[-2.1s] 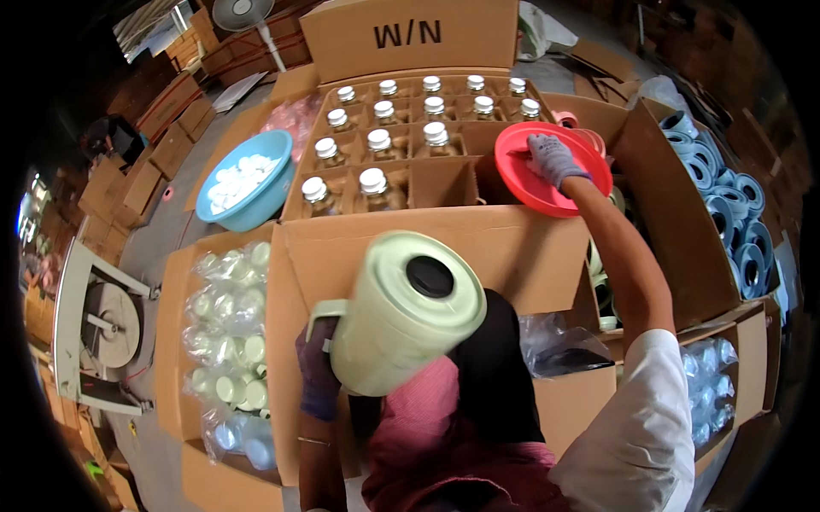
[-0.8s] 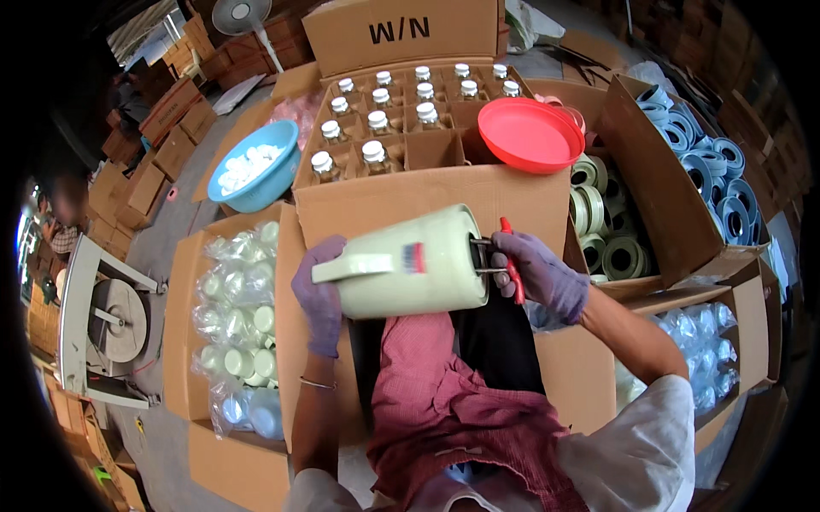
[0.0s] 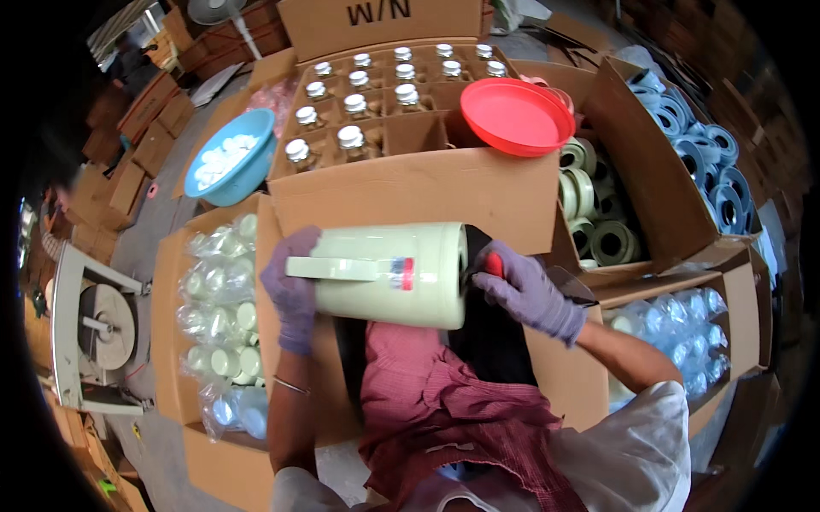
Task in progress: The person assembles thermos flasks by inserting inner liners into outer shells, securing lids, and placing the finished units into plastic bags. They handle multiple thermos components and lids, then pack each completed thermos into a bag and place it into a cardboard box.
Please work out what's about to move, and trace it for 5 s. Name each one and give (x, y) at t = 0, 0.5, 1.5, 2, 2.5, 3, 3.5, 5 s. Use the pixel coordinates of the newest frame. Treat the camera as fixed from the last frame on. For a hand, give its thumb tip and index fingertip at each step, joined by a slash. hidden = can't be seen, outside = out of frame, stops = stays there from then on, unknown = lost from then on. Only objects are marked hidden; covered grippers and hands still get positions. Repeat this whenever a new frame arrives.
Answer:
pale green thermos with cup lid: (384, 274) (443, 348) (449, 343) (449, 343) (449, 343) (429, 356) (400, 357) (633, 423)
red two-pronged wrench: (493, 266) (538, 126) stops
clear plastic bag: hidden hidden (621, 279) (464, 100) (443, 193) (421, 338) (403, 358) (633, 421)
light blue thermos shell: hidden hidden (618, 416) (618, 416) (618, 416) (618, 416) (618, 416) (474, 241)
light blue cup lid: hidden hidden (627, 420) (627, 420) (627, 420) (627, 420) (627, 420) (571, 340)
left hand: (299, 246)/(310, 239) (436, 352)/(450, 329) (456, 212)/(461, 188) (466, 167)/(439, 128) (371, 232)/(380, 225) (398, 436)/(399, 430) (340, 338)/(347, 310) (424, 161)/(428, 179)
right hand: (478, 279)/(483, 269) (547, 128)/(550, 115) (636, 220)/(615, 221) (495, 12)/(468, 18) (501, 202)/(506, 188) (499, 402)/(496, 391) (583, 424)/(589, 409) (585, 333)/(557, 350)

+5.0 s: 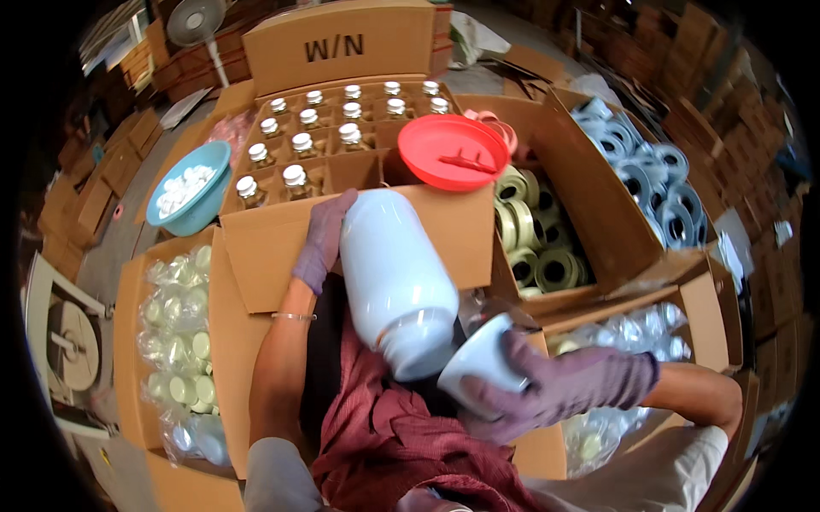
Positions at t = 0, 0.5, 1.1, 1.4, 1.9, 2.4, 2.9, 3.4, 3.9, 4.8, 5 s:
light blue thermos shell: (396, 279) (354, 348) (360, 359) (360, 359) (321, 368) (341, 278) (337, 285) (356, 343) (388, 365) (368, 371) (368, 371)
light blue cup lid: (484, 367) (435, 157) stops
silver glass liner with white stopper: (299, 184) (299, 184) (298, 186) (337, 276) (370, 361) (382, 254) (386, 273) (378, 301) (372, 323) (356, 332) (356, 332)
light blue base cap with black plug: hidden hidden hidden hidden hidden hidden hidden hidden (679, 201) (351, 211) (348, 226)
left hand: (352, 204)/(357, 221) (315, 291)/(336, 304) (247, 176)/(295, 160) (307, 247)/(311, 215) (314, 390)/(294, 351) (364, 314)/(349, 279) (352, 305)/(340, 281) (345, 310)/(344, 294) (370, 330)/(362, 323) (351, 244)/(336, 208) (328, 246)/(328, 215)
right hand: (504, 360)/(471, 377) (328, 173)/(326, 147) (329, 213)/(304, 185) (430, 340)/(428, 286) (381, 401)/(355, 314) (347, 309)/(361, 185) (348, 298)/(338, 213) (424, 388)/(420, 366) (655, 200)/(668, 202) (373, 263)/(381, 219) (366, 264)/(342, 229)

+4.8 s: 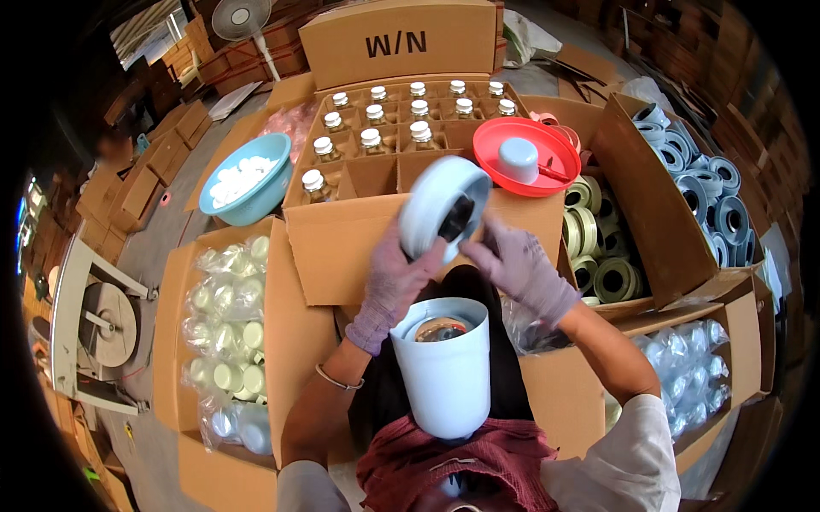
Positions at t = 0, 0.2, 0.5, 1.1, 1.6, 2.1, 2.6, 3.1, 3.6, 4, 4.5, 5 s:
light blue thermos shell: (445, 371) (445, 371) (445, 371) (445, 381) (479, 405) (508, 378) (508, 363) (512, 339) (493, 341) (385, 242) (415, 154) (412, 177)
light blue cup lid: (518, 159) (518, 159) (518, 159) (518, 159) (518, 159) (518, 159) (518, 159) (518, 159) (518, 159) (520, 156) (501, 217) (488, 234)
light blue base cap with black plug: (445, 210) (441, 224) (453, 215) (441, 323) (547, 369) (577, 381) (577, 357) (580, 332) (566, 325) (362, 151) (360, 116) (355, 138)
left hand: (443, 242)/(428, 205) (421, 243)/(419, 212) (464, 275)/(454, 210) (428, 366)/(437, 319) (451, 373)/(453, 349) (469, 363)/(479, 340) (475, 355)/(478, 339) (464, 337)/(477, 319) (438, 321)/(446, 307) (371, 293)/(363, 264) (444, 207)/(435, 182) (403, 223)/(429, 204)
right hand: (464, 263)/(473, 220) (456, 263)/(435, 228) (448, 217)/(433, 209) (455, 296)/(437, 302) (544, 394)/(544, 352) (583, 338)/(562, 323) (579, 318)/(555, 299) (566, 299)/(555, 279) (563, 295)/(546, 267) (528, 175)/(534, 144) (500, 261)/(514, 209) (504, 254)/(506, 220)

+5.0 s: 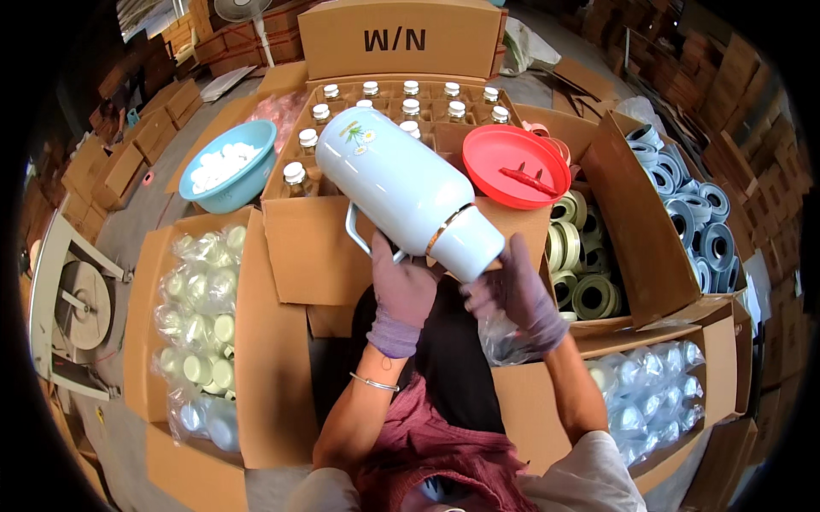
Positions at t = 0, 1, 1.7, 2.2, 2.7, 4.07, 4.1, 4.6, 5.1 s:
red two-pronged wrench: (528, 180) (464, 292) (481, 296) (526, 164) (528, 176) stops
light blue thermos shell: (395, 179) (348, 319) (368, 327) (411, 373) (423, 387) (411, 414) (412, 415) (198, 417) (168, 418)
light blue cup lid: (468, 243) hidden hidden (380, 270) (411, 312) (402, 321) (404, 323) (150, 429) (151, 399)
light blue base cap with black plug: (340, 133) (403, 304) (447, 315) hidden hidden hidden hidden hidden hidden
clear plastic bag: hidden hidden hidden hidden (521, 338) (391, 377) (392, 373) (189, 430) (156, 414)
left hand: (380, 226)/(409, 208) (336, 294)/(348, 282) (305, 291)/(312, 285) (392, 341)/(404, 323) (414, 269)/(424, 241) (369, 400)/(364, 402) (390, 397)/(373, 391) (230, 443)/(230, 431) (188, 414)/(186, 415)
right hand: (483, 266)/(487, 231) (451, 306)/(440, 293) (454, 300)/(461, 320) (525, 165)/(533, 153) (544, 330)/(551, 333) (488, 463)/(484, 451) (488, 460)/(484, 450) (320, 404)/(306, 391) (383, 333)/(367, 318)

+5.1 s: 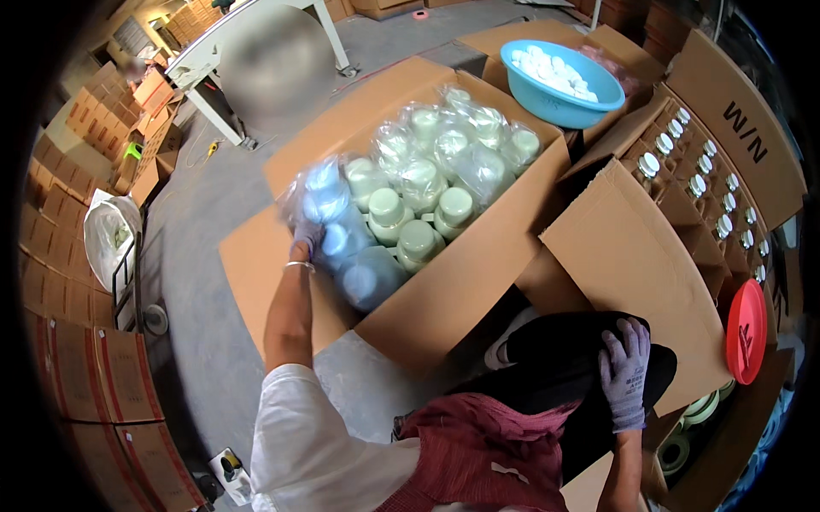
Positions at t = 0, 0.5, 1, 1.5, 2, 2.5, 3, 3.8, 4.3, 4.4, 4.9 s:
pale green cup lid: (418, 241) (434, 209) (753, 311) (752, 363) stops
pale green thermos shell: (418, 260) (418, 260) (418, 235) (606, 217) (602, 396) (651, 405) (595, 410) (698, 368) (677, 363) (669, 376) (678, 386)
silver glass liner with white stopper: (643, 172) (643, 172) (643, 172) (643, 172) (649, 173) (716, 247) (591, 315) (708, 380) (690, 396) (674, 421) (647, 424)
left hand: (342, 219)/(337, 217) (440, 232)/(438, 193) (417, 245)/(416, 213) (465, 216)/(456, 162) (514, 422)/(519, 408) (666, 177)/(692, 210) (579, 324)/(593, 289) (620, 337)/(630, 305) (597, 351)/(607, 325) (598, 351)/(607, 326) (654, 329)/(675, 306)
right hand: (612, 359)/(616, 338) (605, 346)/(612, 327) (729, 325)/(748, 314) (717, 256)/(732, 240) (628, 173)/(643, 153) (713, 299)/(744, 271) (530, 482)/(567, 454) (719, 421)/(767, 391) (715, 408)/(756, 369) (704, 422)/(751, 380) (617, 465)/(684, 439)

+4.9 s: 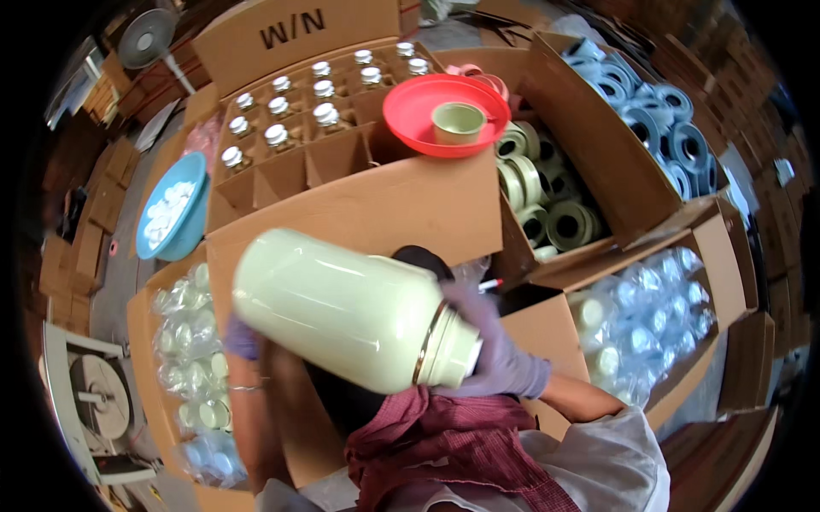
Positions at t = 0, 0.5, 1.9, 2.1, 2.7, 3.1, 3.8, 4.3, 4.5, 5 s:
pale green thermos shell: (348, 311) (411, 387) (400, 372) (400, 372) (400, 372) (400, 372) (400, 372) (408, 382) (405, 386) (467, 393)
silver glass liner with white stopper: (417, 327) (408, 357) (381, 343) (381, 343) (381, 343) (381, 343) (381, 343) hidden hidden hidden
pale green base cap with black plug: hidden hidden (524, 179) (437, 200) (328, 220) (321, 243) (346, 288) (379, 331) (381, 338) (532, 366)
left hand: (313, 295)/(308, 255) (425, 359)/(435, 312) (410, 257)/(403, 215) (421, 218)/(422, 182) (351, 274)/(324, 205) (270, 236)/(313, 213) (351, 351)/(339, 286) (393, 388)/(374, 327) (370, 358)/(374, 332) (414, 367)/(409, 353)
right hand: (434, 391)/(439, 301) (402, 351)/(355, 329) (513, 219)/(530, 206) (455, 283)/(446, 261) (353, 252)/(330, 204) (353, 262)/(312, 240) (392, 240)/(383, 254) (373, 273)/(349, 313) (388, 289)/(361, 310) (517, 356)/(508, 312)

